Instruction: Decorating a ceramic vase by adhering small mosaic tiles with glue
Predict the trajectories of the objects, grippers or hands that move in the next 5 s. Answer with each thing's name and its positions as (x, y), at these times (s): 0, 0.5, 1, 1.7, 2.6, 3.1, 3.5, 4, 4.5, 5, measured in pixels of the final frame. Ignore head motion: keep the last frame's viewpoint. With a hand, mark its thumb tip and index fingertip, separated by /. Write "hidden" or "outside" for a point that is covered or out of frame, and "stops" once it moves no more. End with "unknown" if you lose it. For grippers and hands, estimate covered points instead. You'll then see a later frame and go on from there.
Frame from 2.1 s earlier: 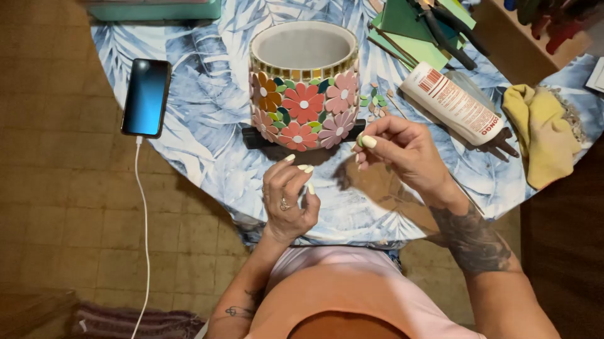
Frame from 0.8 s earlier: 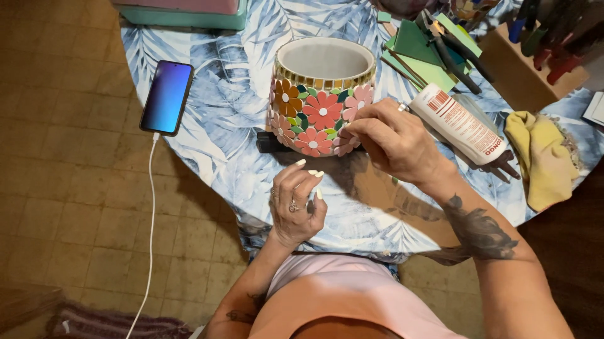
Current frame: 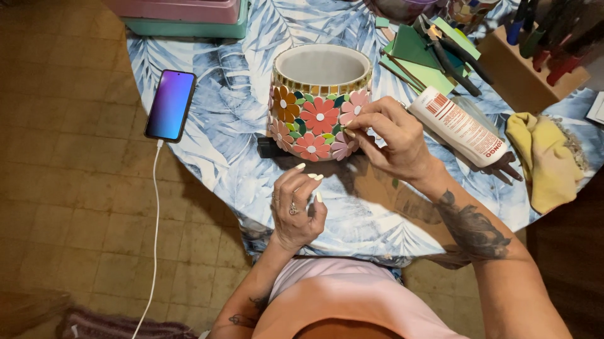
left hand: (314, 195)/(319, 180) (315, 193)/(320, 178) (317, 194)/(314, 176) (333, 161)/(293, 130) (338, 165)/(295, 131) (336, 165)/(296, 131) stops
right hand: (351, 125)/(351, 125) (353, 151)/(352, 136) (354, 161)/(355, 139) (361, 149)/(354, 140) (360, 144)/(350, 136) (361, 142)/(353, 137) (359, 142)/(351, 138) (363, 156)/(365, 130) (353, 174)/(342, 138) (354, 171)/(351, 139)

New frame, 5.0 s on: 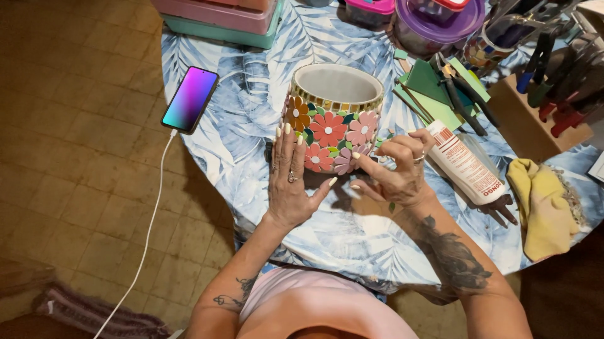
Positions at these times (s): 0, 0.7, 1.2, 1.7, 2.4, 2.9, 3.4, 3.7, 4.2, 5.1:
ceramic vase with flower mosaic: (332, 119) (332, 119) (332, 119) (332, 119) (341, 124) (338, 122) (337, 122) (337, 120) (337, 119) (346, 120)
left hand: (334, 176)/(303, 139) (335, 176)/(304, 139) (335, 177)/(304, 140) (336, 185)/(303, 143) (357, 124)/(342, 123) (357, 120)/(338, 121) (357, 125)/(338, 119) (358, 153)/(339, 121) (359, 150)/(345, 114) (390, 122)/(349, 125)
right hand: (353, 186)/(354, 155) (352, 184)/(354, 153) (349, 184)/(353, 153) (361, 183)/(364, 151) (362, 156)/(370, 155) (354, 156)/(361, 157) (354, 156)/(360, 156) (362, 156)/(375, 145) (360, 157)/(369, 154) (366, 206)/(374, 204)

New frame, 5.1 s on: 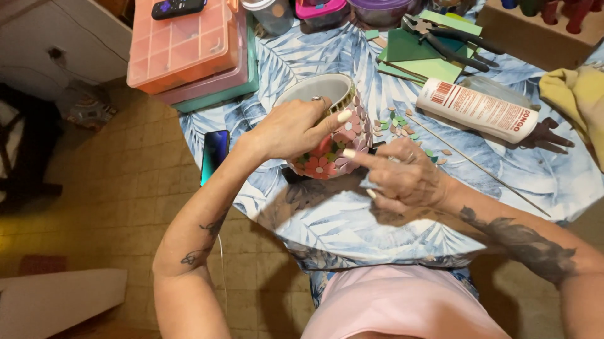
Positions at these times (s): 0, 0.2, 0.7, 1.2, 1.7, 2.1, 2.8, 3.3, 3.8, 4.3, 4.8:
left hand: (347, 115)/(323, 129) (345, 109)/(322, 129) (342, 104)/(321, 130) (345, 110)/(322, 129) (328, 106)/(311, 125) (280, 118)/(286, 95) (252, 125)/(275, 103) (257, 129)/(274, 107) (259, 127)/(273, 104) (264, 135)/(273, 105) (265, 130)/(272, 105)
right hand: (364, 194)/(374, 189) (365, 190)/(368, 178) (362, 183)/(370, 175) (361, 185)/(366, 179) (356, 193)/(361, 183) (367, 196)/(373, 187) (354, 193)/(361, 179) (356, 189)/(364, 179) (350, 197)/(354, 183) (348, 189)/(354, 178) (347, 195)/(351, 184)

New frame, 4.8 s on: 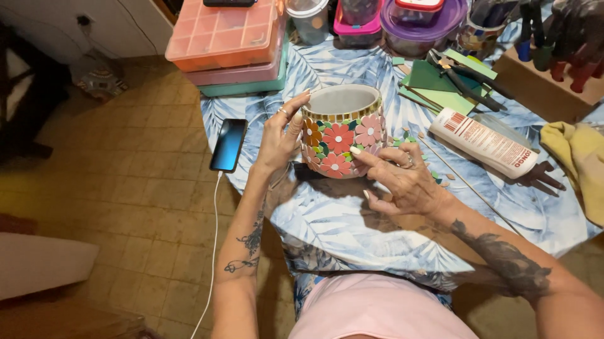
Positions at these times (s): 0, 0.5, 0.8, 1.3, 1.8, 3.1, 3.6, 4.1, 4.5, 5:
left hand: (301, 115)/(309, 96) (307, 119)/(309, 97) (307, 120)/(309, 97) (311, 189)/(293, 131) (334, 242)/(329, 213) (332, 235)/(327, 208) (344, 214)/(352, 197) (341, 211)/(343, 191) (340, 211)/(348, 172) (335, 214)/(342, 175)
right hand: (364, 189)/(370, 180) (368, 183)/(376, 175) (368, 180)/(376, 174) (374, 225)/(379, 217) (367, 237)/(378, 235) (363, 231)/(371, 226) (382, 140)/(382, 104) (372, 154)/(365, 123) (366, 156)/(372, 130) (364, 154)/(363, 130)

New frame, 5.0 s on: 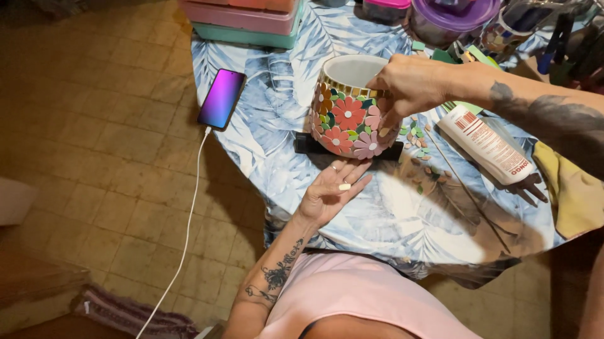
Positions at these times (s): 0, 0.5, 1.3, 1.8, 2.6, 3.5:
left hand: (345, 189)/(356, 151) (337, 190)/(350, 149) (316, 167)/(307, 144) (314, 149)/(308, 135) (316, 148)/(313, 136) (318, 150)/(314, 139)
right hand: (385, 132)/(389, 106) (367, 134)/(370, 108) (367, 109)/(372, 102) (362, 105)/(374, 94) (362, 101)/(370, 94) unknown

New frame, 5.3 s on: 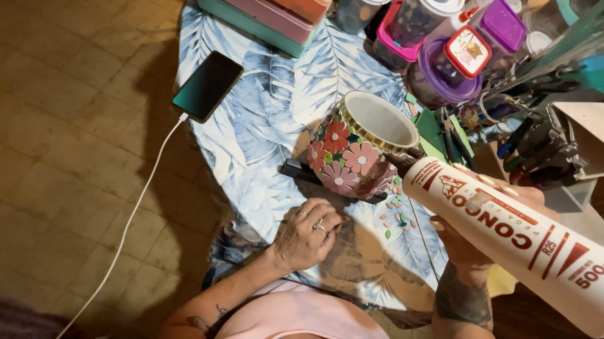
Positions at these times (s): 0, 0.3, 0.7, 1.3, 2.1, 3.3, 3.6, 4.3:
white glue bottle with brown nozzle: hidden (502, 236) (496, 243) (483, 245) (491, 241) (456, 186) (495, 205) (470, 220)
left hand: (335, 227)/(339, 222) (333, 227)/(335, 226) (329, 231)/(336, 221) (328, 231)/(334, 223) (331, 230)/(337, 222) (349, 228)/(356, 227) (356, 232)/(364, 230) (367, 244)/(375, 241)

